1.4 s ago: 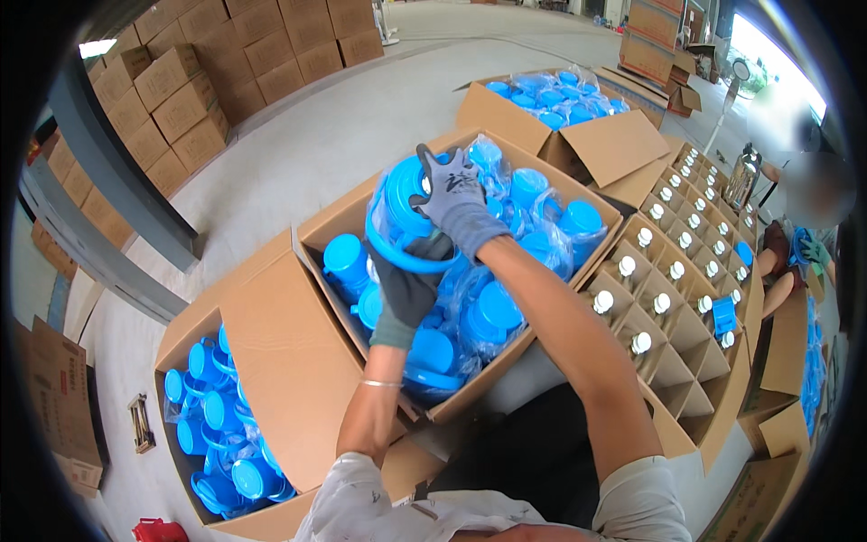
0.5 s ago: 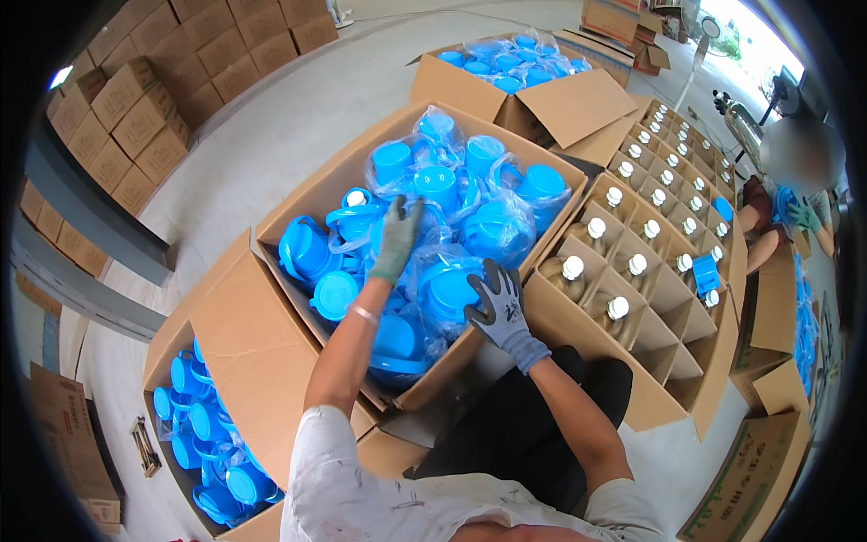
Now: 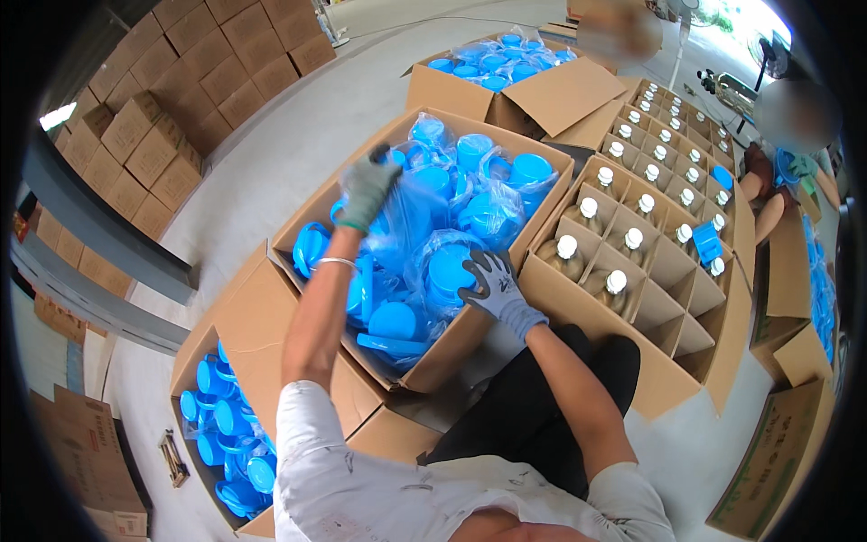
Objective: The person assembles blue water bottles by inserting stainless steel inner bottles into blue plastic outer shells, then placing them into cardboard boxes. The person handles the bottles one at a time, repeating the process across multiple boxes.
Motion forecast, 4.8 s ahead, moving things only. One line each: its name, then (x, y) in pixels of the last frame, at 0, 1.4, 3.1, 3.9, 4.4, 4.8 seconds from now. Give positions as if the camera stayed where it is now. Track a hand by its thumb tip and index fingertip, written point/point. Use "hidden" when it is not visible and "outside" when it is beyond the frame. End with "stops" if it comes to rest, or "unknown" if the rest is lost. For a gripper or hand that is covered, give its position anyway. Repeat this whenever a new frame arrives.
blue thermos shell in plastic bag: (400, 230) (623, 457) (601, 422) (600, 443) (592, 427) (619, 424)
blue thermos cup lid: hidden (636, 312) (360, 209) stops
blue thermos screw-on shoulder: hidden (642, 387) (631, 343) (630, 346) (620, 342) (631, 344)
left hand: (400, 164)/(390, 146) (563, 386)/(579, 393) (625, 314)/(637, 291) (618, 316)/(626, 297) (618, 297)/(635, 311) (621, 310)/(631, 289)
right hand: (466, 291)/(471, 264) (681, 355)/(697, 322) (665, 349)/(685, 314) (661, 377)/(679, 339) (673, 370)/(704, 339) (659, 323)/(662, 290)

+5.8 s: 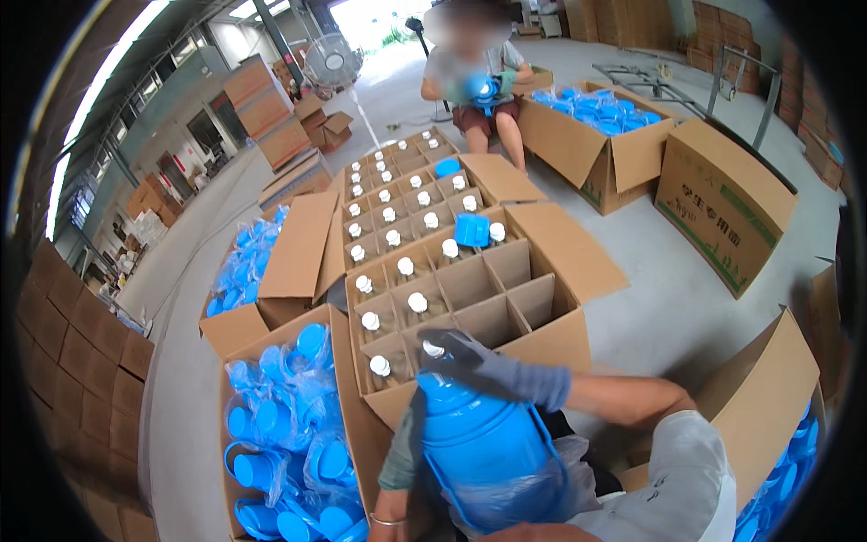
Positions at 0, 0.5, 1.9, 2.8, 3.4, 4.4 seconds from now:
blue thermos shell in plastic bag: (493, 463) (496, 465) (507, 456) (477, 442) (471, 458) (471, 458)
blue thermos screw-on shoulder: (458, 400) (461, 394) (472, 381) (420, 372) (404, 378) (336, 411)
silver inner bottle with white stopper: (435, 350) (435, 350) (435, 350) (435, 350) (435, 350) (406, 254)
left hand: (431, 406)/(413, 373) (439, 421)/(415, 389) (455, 425)/(435, 384) (470, 412)/(388, 368) (401, 400)/(360, 376) (355, 423)/(362, 404)
right hand: (448, 376)/(426, 339) (449, 380)/(426, 357) (454, 362)/(458, 327) (420, 353)/(381, 354) (392, 365)/(378, 346) (426, 147)/(421, 126)

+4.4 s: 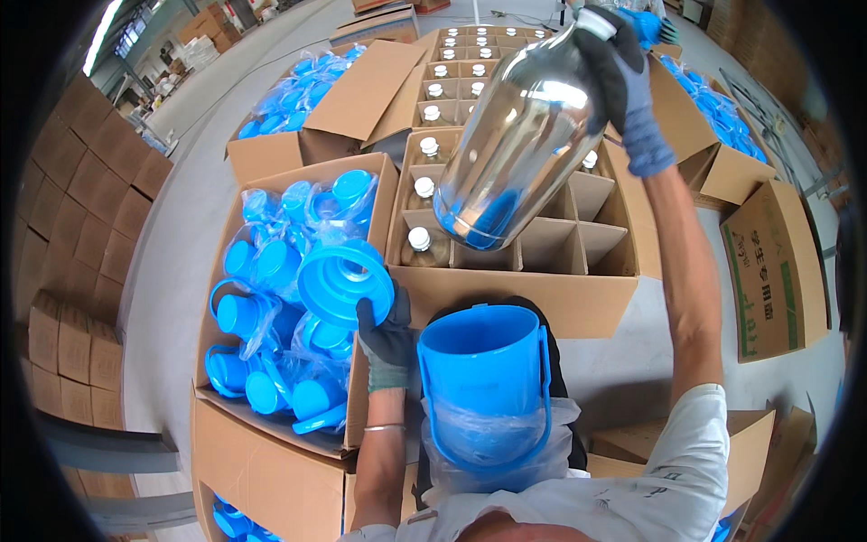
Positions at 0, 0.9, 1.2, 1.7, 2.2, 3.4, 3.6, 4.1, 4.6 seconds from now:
blue thermos shell in plastic bag: (485, 386) (485, 386) (491, 396) (495, 399) (503, 396) (534, 416) (542, 412) (556, 424) (557, 415)
blue thermos screw-on shoulder: (345, 282) (447, 237) (482, 296) (491, 304) (497, 305) (557, 323) (573, 319) (587, 332) (585, 333)
silver inner bottle with white stopper: (522, 135) (484, 314) (485, 302) (487, 282) (488, 262) (568, 261) hidden hidden hidden
left hand: (363, 302)/(376, 281) (421, 268)/(422, 248) (436, 295)/(445, 267) (459, 313)/(461, 279) (495, 320)/(451, 279) (537, 440)/(546, 420) (530, 433)/(541, 420) (539, 426)/(547, 416) (595, 466)/(592, 428)
right hand: (583, 40)/(584, 18) (500, 210)/(498, 186) (496, 269)/(483, 245) (507, 267)/(491, 252) (513, 273)/(488, 261) (555, 289)/(537, 257) (565, 297)/(546, 267) (566, 295)/(557, 273) (572, 299)/(561, 283)

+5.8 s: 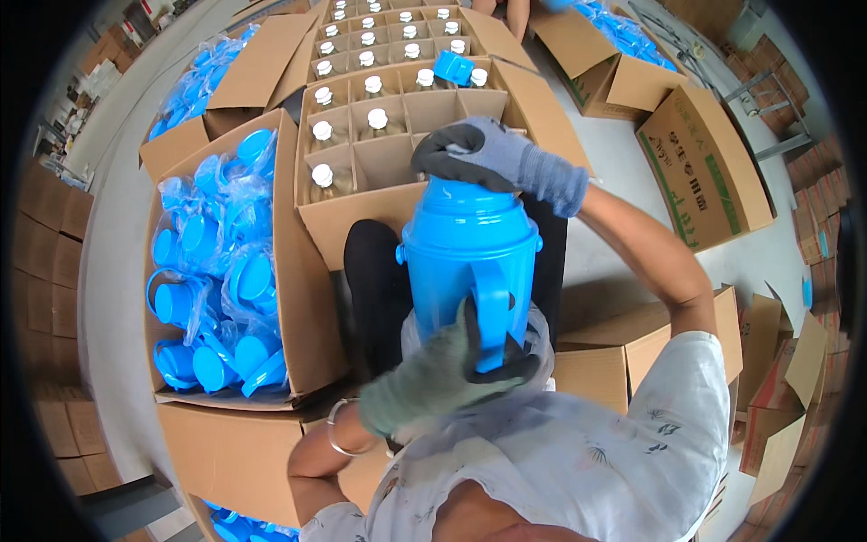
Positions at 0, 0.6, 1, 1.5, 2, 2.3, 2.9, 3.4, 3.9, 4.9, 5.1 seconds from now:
blue thermos shell in plastic bag: (473, 302) (461, 328) (412, 299) (434, 244) (437, 243) (484, 264) (444, 203) (195, 303) (196, 309) hidden hidden
blue thermos screw-on shoulder: (469, 211) (432, 230) (276, 250) (315, 280) (338, 297) (347, 303) (389, 330) (224, 307) (175, 286) hidden hidden
silver inner bottle with white stopper: hidden hidden hidden hidden hidden (328, 308) (288, 310) (256, 312) (163, 276) hidden hidden
bagged blue thermos shell with lid: (253, 279) (253, 279) (253, 279) (253, 279) (253, 279) (253, 279) (253, 279) (253, 279) (253, 279) (261, 158) (388, 225)
left hand: (503, 368)/(482, 294) (494, 329)/(534, 301) (367, 239)/(360, 192) (342, 275)/(326, 241) (351, 274)/(328, 245) (408, 291)/(378, 260) (347, 284)/(329, 270) (234, 332)/(243, 292) (184, 363)/(186, 329) (149, 253)/(136, 229) (260, 185)/(253, 157)
right hand: (439, 175)/(428, 161) (414, 211)/(389, 171) (513, 270)/(486, 214) (537, 161)/(515, 105) (518, 191)/(516, 177) (567, 204)/(550, 205) (536, 103)/(517, 80) (253, 335)/(189, 320) (223, 287)/(202, 255) outside (314, 70)/(339, 42)

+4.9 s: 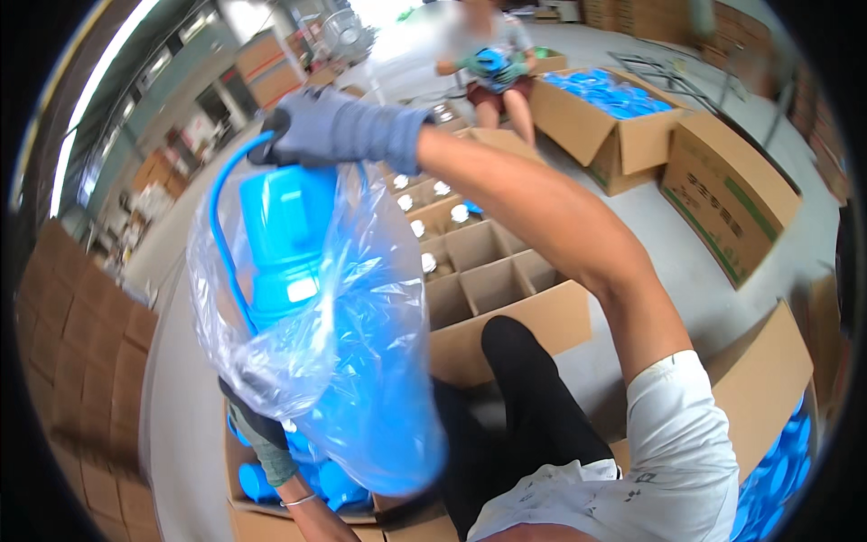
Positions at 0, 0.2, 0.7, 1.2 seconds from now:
bagged blue thermos shell with lid: (339, 332) (447, 371) (494, 400) (481, 402)
left hand: (243, 393)/(228, 371) (337, 347)/(327, 322) (406, 402)/(406, 388) (414, 332)/(408, 301)
right hand: (263, 167)/(290, 154) (365, 259)/(378, 228) (474, 320)/(438, 310) (462, 344)/(431, 297)

